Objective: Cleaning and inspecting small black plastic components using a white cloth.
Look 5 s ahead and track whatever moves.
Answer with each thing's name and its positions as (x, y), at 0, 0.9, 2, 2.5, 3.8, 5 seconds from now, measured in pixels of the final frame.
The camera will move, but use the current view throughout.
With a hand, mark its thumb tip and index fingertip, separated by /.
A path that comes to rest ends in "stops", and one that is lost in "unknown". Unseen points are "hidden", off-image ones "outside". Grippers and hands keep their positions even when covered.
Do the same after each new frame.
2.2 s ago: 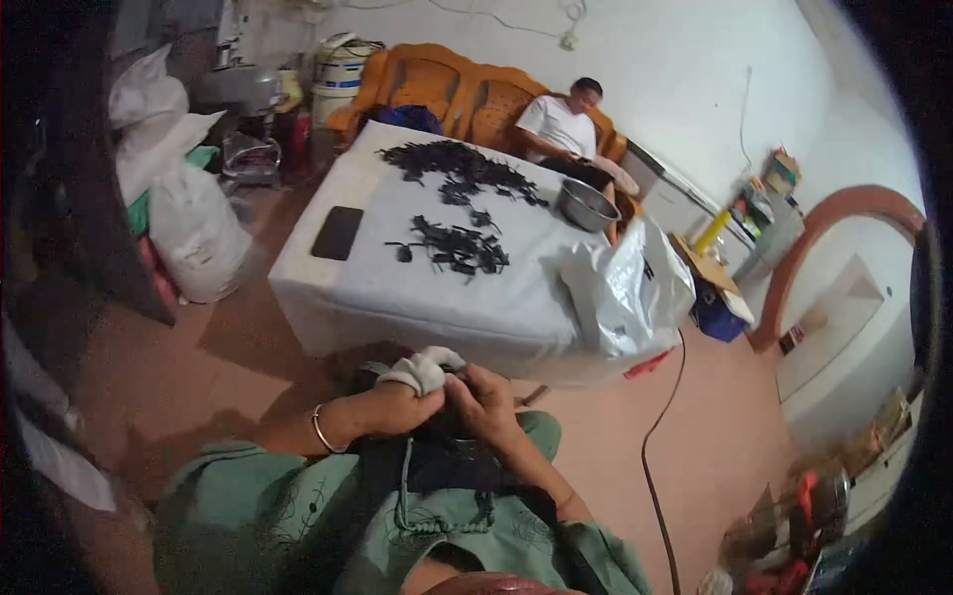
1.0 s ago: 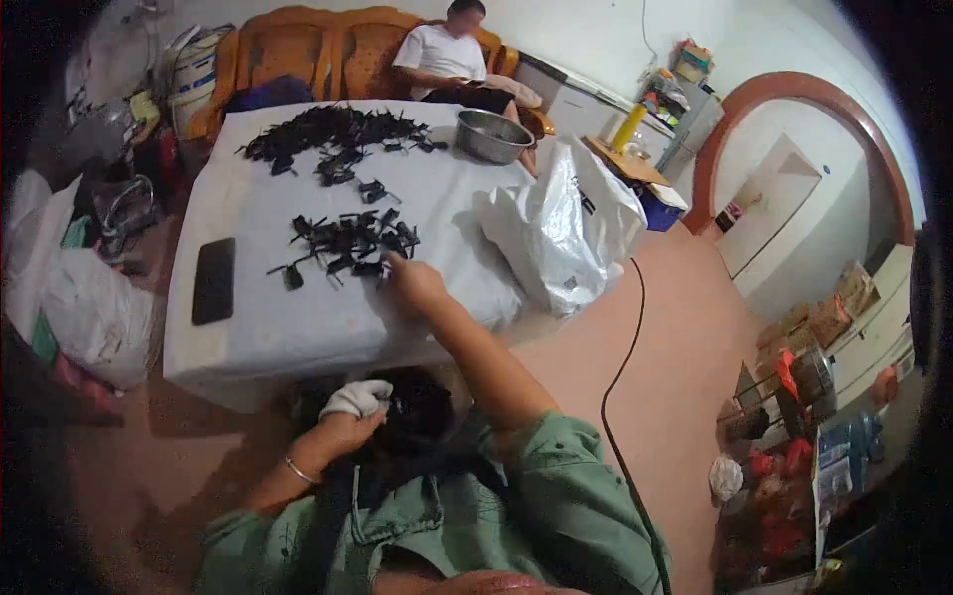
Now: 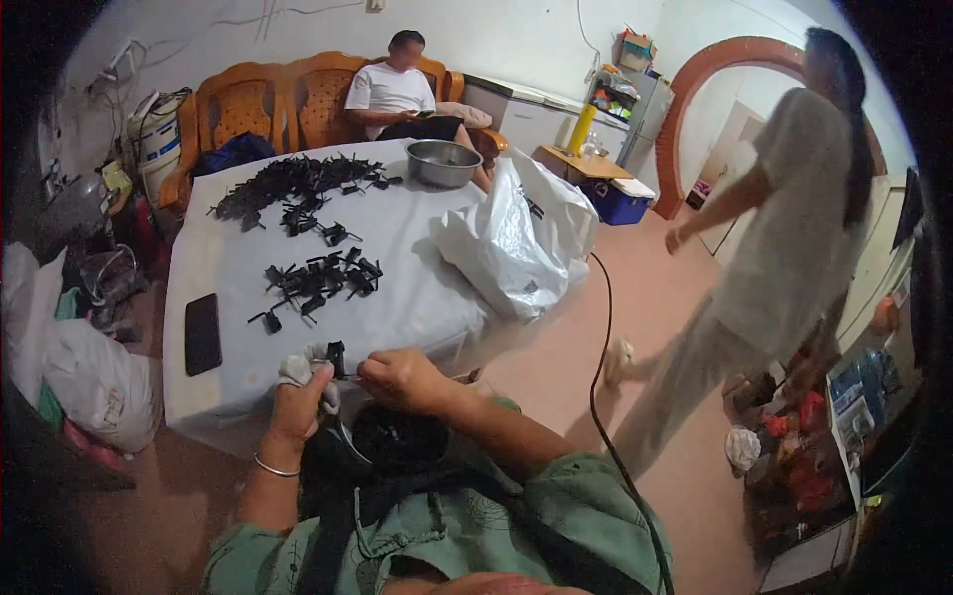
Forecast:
white cloth: (304, 370) (315, 395) (303, 380) (315, 390) (282, 362) (307, 358)
black plastic component: (337, 358) (337, 388) (320, 366) (340, 374) hidden hidden
black plastic component: hidden hidden hidden hidden (308, 329) (341, 349)
left hand: (323, 371)/(324, 362) (343, 402)/(345, 381) (328, 377)/(327, 358) (339, 386)/(337, 364) (314, 351)/(308, 335) (340, 360)/(339, 340)
right hand: (368, 386)/(369, 376) (353, 417)/(360, 405) (363, 395)/(360, 386) (351, 384)/(355, 385) (346, 354)/(346, 351) (348, 354)/(357, 375)

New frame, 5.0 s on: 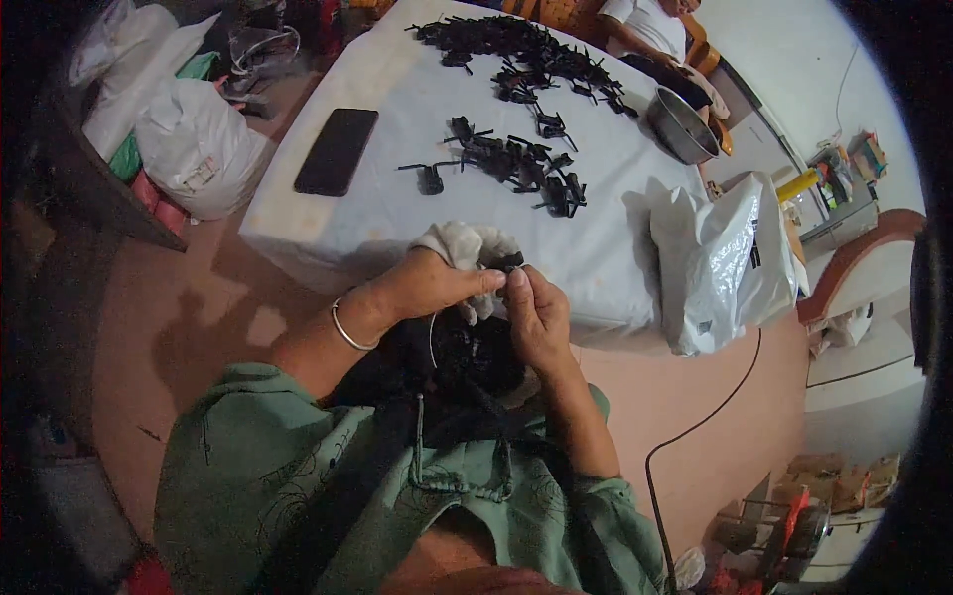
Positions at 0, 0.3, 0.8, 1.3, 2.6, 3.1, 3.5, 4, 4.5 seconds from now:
white cloth: (463, 248) (454, 257) (458, 268) (454, 250) (464, 282) (467, 247) (455, 236) (460, 236) (473, 254)
black plastic component: (508, 262) (500, 267) (506, 269) (488, 246) hidden hidden hidden hidden hidden
black plastic component: hidden hidden hidden hidden (572, 197) (546, 221) (552, 228) (555, 236) (565, 260)
left hand: (501, 277)/(512, 252) (495, 288)/(505, 263) (496, 283)/(505, 260) (489, 271)/(492, 240) (501, 307)/(506, 284) (500, 264)/(503, 246) (489, 242)/(496, 233) (486, 244)/(492, 241) (500, 242)/(511, 247)
right hand: (513, 273)/(503, 297) (508, 271)/(507, 287) (506, 272)/(496, 294) (510, 299)/(507, 292) (572, 198)/(582, 198) (554, 231)/(558, 220) (543, 239)/(557, 237) (550, 245)/(559, 247) (553, 266)/(558, 265)

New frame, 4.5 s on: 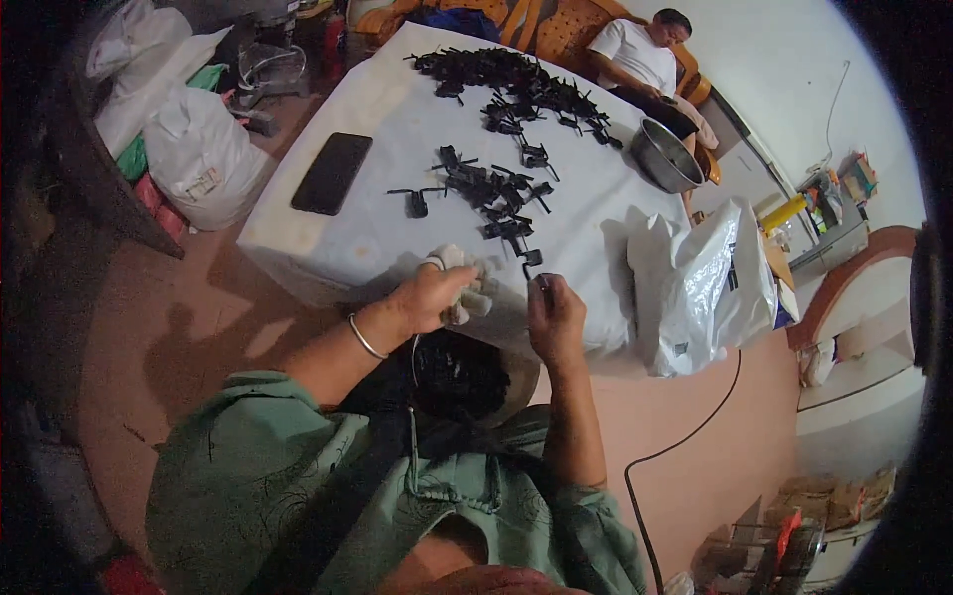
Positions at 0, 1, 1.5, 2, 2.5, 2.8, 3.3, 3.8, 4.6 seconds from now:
white cloth: (454, 275) (463, 304) (452, 282) (464, 301) (469, 308) (466, 303) (445, 266) (462, 265) (468, 282)
black plastic component: (542, 284) (504, 303) (480, 281) (498, 306) (501, 313) (493, 299) hidden hidden hidden
black plastic component: hidden (517, 231) (517, 231) (517, 231) (517, 231) (517, 231) (520, 231) (503, 267) (503, 306)
left hand: (480, 265)/(491, 270) (497, 316)/(506, 299) (485, 296)/(492, 278) (491, 314)/(508, 298) (493, 328)/(502, 313) (496, 325)/(500, 311) (479, 279)/(483, 267) (488, 253)/(490, 262) (498, 301)/(516, 286)
right hand: (530, 289)/(535, 289) (501, 310)/(489, 323) (506, 326)/(503, 323) (506, 324)/(503, 326) (495, 319)/(495, 335) (499, 306)/(493, 329) (518, 240)/(523, 240) (512, 298)/(514, 293) (491, 341)/(507, 342)

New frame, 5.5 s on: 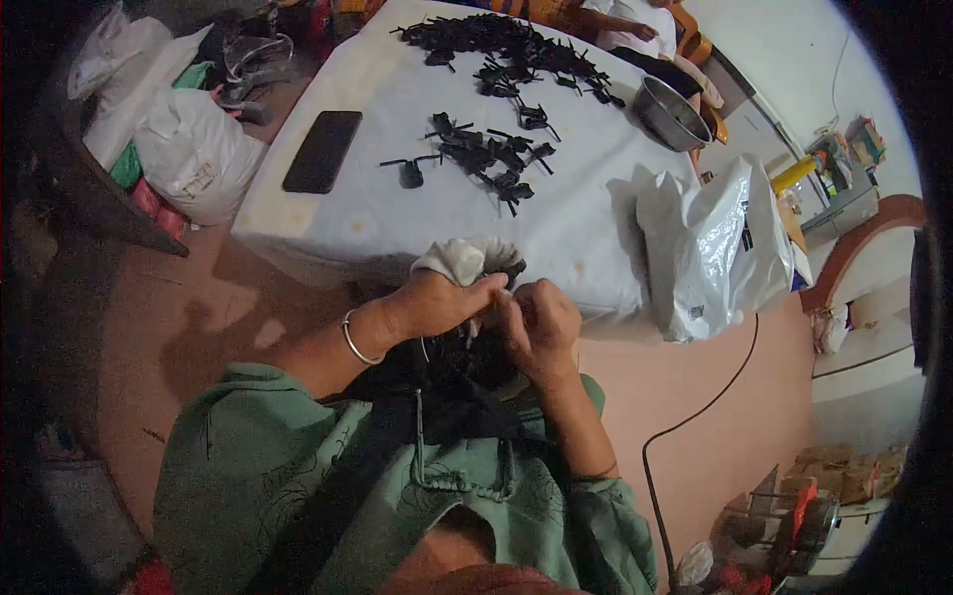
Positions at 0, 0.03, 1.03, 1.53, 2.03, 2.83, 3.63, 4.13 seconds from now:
white cloth: (463, 259) (463, 260) (449, 244) (464, 265) (452, 272) (448, 231) (460, 264) (459, 253)
black plastic component: (512, 272) (511, 273) (480, 242) (500, 266) hidden hidden hidden hidden
black plastic component: hidden hidden (515, 192) (515, 192) (515, 192) (503, 217) (505, 260) (496, 255)
left hand: (500, 281)/(507, 262) (500, 283)/(509, 264) (485, 261)/(491, 229) (492, 283)/(502, 269) (492, 287)/(499, 272) (488, 237)/(490, 219) (501, 270)/(508, 250) (486, 263)/(496, 250)
right hand: (491, 299)/(515, 303) (496, 294)/(517, 300) (509, 294)/(505, 292) (501, 281)/(501, 298) (521, 248)/(527, 261) (529, 257)/(535, 252) (504, 264)/(495, 281) (508, 283)/(512, 280)

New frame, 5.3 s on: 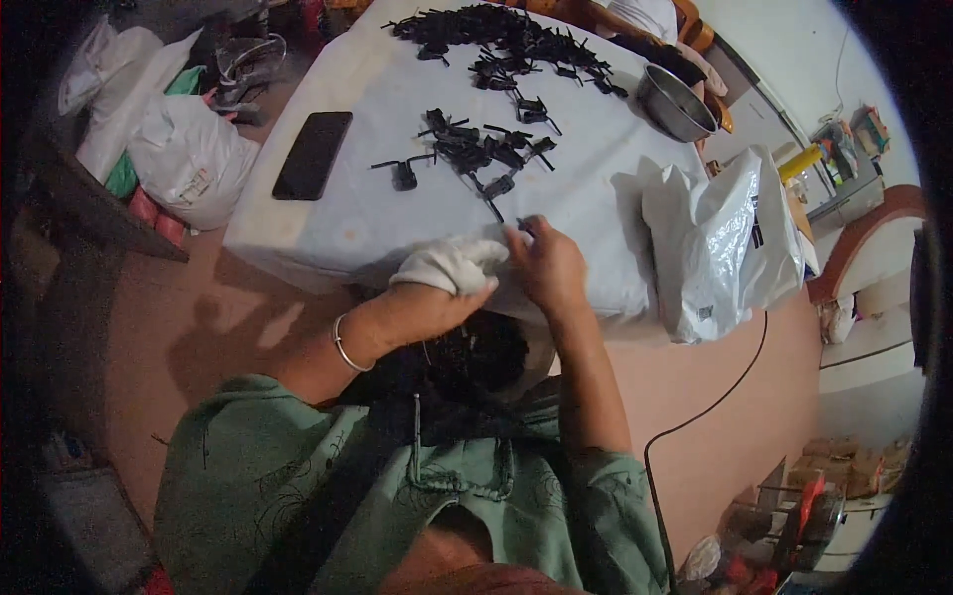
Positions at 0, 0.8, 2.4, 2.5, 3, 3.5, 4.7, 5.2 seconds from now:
white cloth: (450, 265) (449, 254) (456, 277) (455, 278) (451, 264) (462, 279) (463, 289) (382, 184)
black plastic component: (497, 187) (498, 255) (504, 274) (502, 273) (496, 267) (502, 284) (503, 291) hidden
black plastic component: (404, 176) (404, 176) (404, 176) (404, 176) (404, 176) (404, 176) (404, 176) (430, 199)
left hand: (491, 282)/(499, 261) (489, 261)/(495, 244) (495, 288)/(509, 264) (496, 290)/(508, 264) (497, 286)/(500, 260) (494, 301)/(508, 271) (496, 314)/(501, 291) (424, 194)/(430, 181)
right hand: (516, 231)/(526, 240) (498, 277)/(511, 282) (503, 275)/(484, 289) (498, 273)/(481, 285) (509, 279)/(501, 289) (505, 295)/(512, 283) (495, 300)/(501, 313) (529, 298)/(537, 319)

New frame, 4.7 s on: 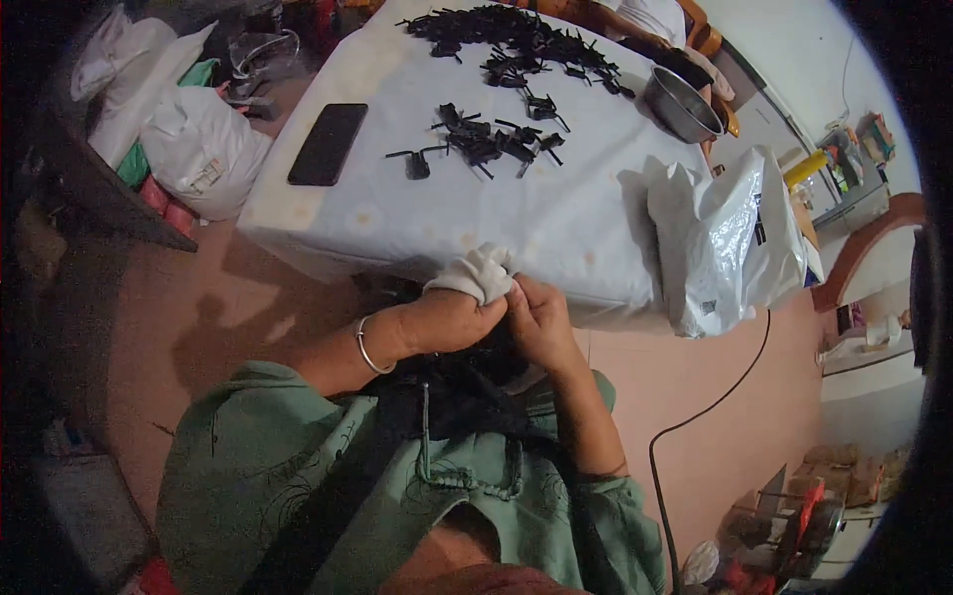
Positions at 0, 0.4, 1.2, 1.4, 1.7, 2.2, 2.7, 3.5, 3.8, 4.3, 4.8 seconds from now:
white cloth: (472, 275) (395, 174) (455, 232) (458, 243) (462, 246) (460, 260) (457, 247) (472, 264) (469, 267) (425, 221) (466, 171)
black plastic component: (415, 165) (442, 186) (504, 240) (520, 246) (512, 252) (510, 267) (495, 248) (508, 262) (496, 257) hidden hidden
black plastic component: hidden hidden hidden hidden hidden hidden hidden hidden hidden (495, 179) (549, 221)
left hand: (504, 300)/(508, 278) (435, 184)/(441, 172) (506, 253)/(495, 232) (513, 267)/(503, 242) (510, 267)/(506, 229) (501, 286)/(514, 267) (500, 263)/(499, 234) (502, 284)/(514, 267) (501, 285)/(507, 263) (466, 225)/(472, 204) (479, 178)/(492, 173)
right hand: (503, 287)/(508, 300) (536, 287)/(543, 308) (496, 290)/(501, 279) (497, 296)/(504, 288) (499, 297)/(509, 293) (517, 276)/(517, 287) (519, 286)/(519, 282) (511, 277)/(509, 294) (507, 268)/(500, 292) (497, 189)/(509, 193) (560, 237)/(567, 240)

